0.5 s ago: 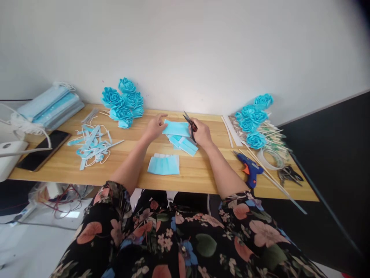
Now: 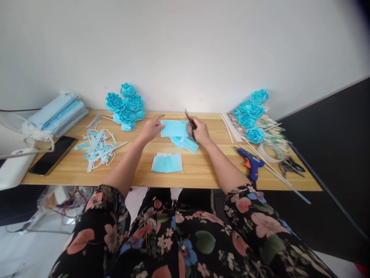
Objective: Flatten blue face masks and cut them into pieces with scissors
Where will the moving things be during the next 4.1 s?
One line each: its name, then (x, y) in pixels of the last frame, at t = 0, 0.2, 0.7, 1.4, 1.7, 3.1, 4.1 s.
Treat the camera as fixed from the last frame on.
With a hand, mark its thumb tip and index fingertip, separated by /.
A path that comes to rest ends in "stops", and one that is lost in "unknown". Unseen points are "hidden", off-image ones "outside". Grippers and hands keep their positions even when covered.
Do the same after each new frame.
black-handled scissors: (191, 124) (194, 123) (195, 123) (204, 116) (203, 116) (180, 133) (186, 126)
blue face mask piece: (175, 128) (175, 127) (176, 129) (182, 122) (180, 122) (170, 124) (175, 129)
blue face mask piece: hidden (173, 133) (172, 135) (169, 152) (176, 159) stops
left hand: (164, 127)/(165, 115) (164, 128)/(165, 122) (167, 129)/(160, 133) (168, 139)/(166, 146) (161, 123)/(168, 130) (172, 125)/(174, 119) (175, 126)/(179, 128)
right hand: (188, 126)/(186, 118) (188, 124)/(187, 116) (188, 125)/(187, 116) (196, 118)/(198, 110) (194, 117)/(196, 109) (181, 131)/(171, 124) (181, 128)/(179, 117)

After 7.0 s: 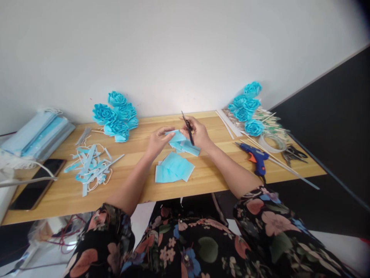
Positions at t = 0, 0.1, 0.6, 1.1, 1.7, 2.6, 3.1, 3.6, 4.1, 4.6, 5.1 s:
black-handled scissors: (188, 127) (186, 129) (190, 124) (187, 128) (188, 127) (182, 136) (180, 140) (180, 137) stops
blue face mask piece: (175, 135) (174, 135) (172, 130) (177, 131) (173, 130) (153, 123) (154, 123) (160, 125) stops
left hand: (175, 133)/(175, 130) (175, 134)/(176, 133) (169, 129)/(167, 131) (173, 132)/(172, 134) (170, 127)/(167, 130) (157, 123)/(152, 126) (157, 123)/(154, 125) (162, 125)/(160, 126) stops
right hand: (180, 131)/(179, 119) (179, 133)/(176, 122) (181, 130)/(181, 117) (176, 134)/(179, 122) (179, 132)/(180, 120) (181, 128)/(173, 139) (178, 133)/(170, 144) (178, 129)/(168, 139) stops

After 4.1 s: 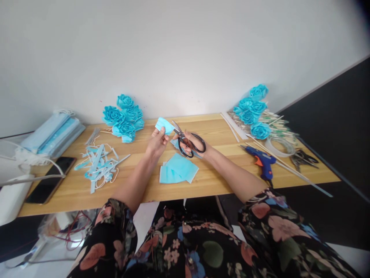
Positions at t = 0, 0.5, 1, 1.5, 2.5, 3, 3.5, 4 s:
left hand: (167, 125)/(164, 127) (167, 125)/(164, 127) (167, 125)/(164, 127) (165, 125)/(164, 128) (171, 128)/(169, 130) stops
right hand: (183, 131)/(175, 140) (184, 131)/(175, 140) (184, 130)/(175, 140) (184, 130)/(174, 140) (186, 126)/(178, 143) (186, 125)/(177, 142) (187, 127)/(174, 134) (186, 128)/(173, 131)

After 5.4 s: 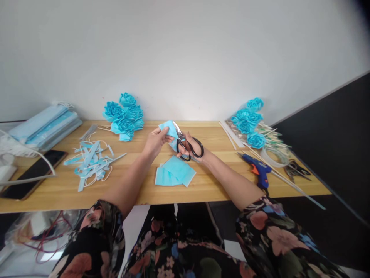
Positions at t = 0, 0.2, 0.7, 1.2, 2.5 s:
black-handled scissors: (184, 141) (184, 140) (185, 140) (187, 136) (192, 130)
blue face mask piece: (168, 129) (170, 130) (170, 130) (168, 129) (183, 136)
left hand: (170, 127)/(170, 131) (173, 129)/(172, 133) (171, 128)/(171, 133) (171, 128)/(170, 133) (179, 138)/(176, 142)
right hand: (185, 132)/(171, 137) (186, 131)/(173, 139) (187, 131)/(174, 133) (190, 128)/(177, 129) (182, 136)/(186, 125)

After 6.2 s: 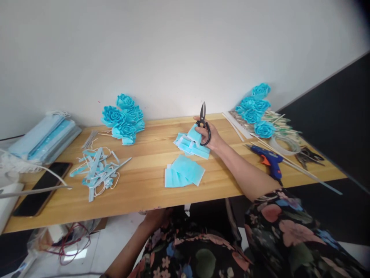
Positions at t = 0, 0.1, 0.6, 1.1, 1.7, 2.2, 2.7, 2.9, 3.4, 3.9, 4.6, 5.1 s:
blue face mask piece: (195, 134) (194, 133) (188, 144) (184, 129) (187, 130) (184, 131) (187, 133) (188, 133) (184, 130) (186, 130) (186, 133) (186, 136)
left hand: (172, 211)/(178, 204) (175, 231)/(184, 220) (187, 141)/(184, 144) (183, 127)/(181, 133) (186, 130)/(182, 137) (183, 128)/(181, 133) (187, 132)/(184, 134) (188, 132)/(184, 134) (183, 129)/(181, 133) (182, 130)/(182, 131) (177, 125)/(181, 123) (187, 132)/(184, 135)
right hand: (196, 127)/(195, 118) (195, 128)/(194, 117) (188, 136)/(186, 123) (197, 124)/(193, 119) (187, 132)/(191, 123) (194, 126)/(193, 119) (190, 129)/(193, 118) (191, 128)/(194, 119) (191, 129)/(194, 118) (192, 128)/(196, 116) (189, 132)/(190, 120) (189, 131)/(191, 119)

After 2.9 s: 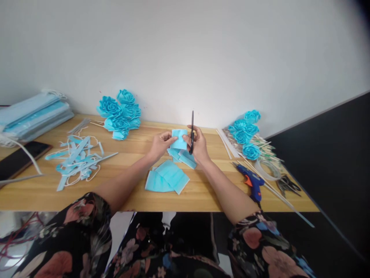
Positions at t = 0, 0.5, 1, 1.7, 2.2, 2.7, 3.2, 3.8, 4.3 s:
black-handled scissors: (192, 132) (191, 132) (194, 131) (189, 134) (189, 134) (194, 132) (193, 133) (195, 133) (200, 130)
blue face mask piece: (179, 139) (176, 135) (178, 135) (177, 139) (177, 142) (180, 138) (178, 139) (180, 140) (187, 137)
left hand: (179, 137)/(175, 140) (175, 134)/(172, 138) (173, 134)/(174, 136) (170, 129)/(174, 128) (178, 138)/(175, 141) (176, 136)/(172, 138) (174, 133)/(169, 141) (170, 130)/(175, 132) (177, 155)/(170, 158)
right hand: (183, 134)/(187, 127) (182, 135)/(187, 126) (184, 135)/(189, 125) (180, 138)/(184, 128) (180, 137)/(185, 127) (185, 133)/(190, 126) (185, 134)/(189, 127) (185, 134)/(190, 127) (192, 129)/(195, 125)

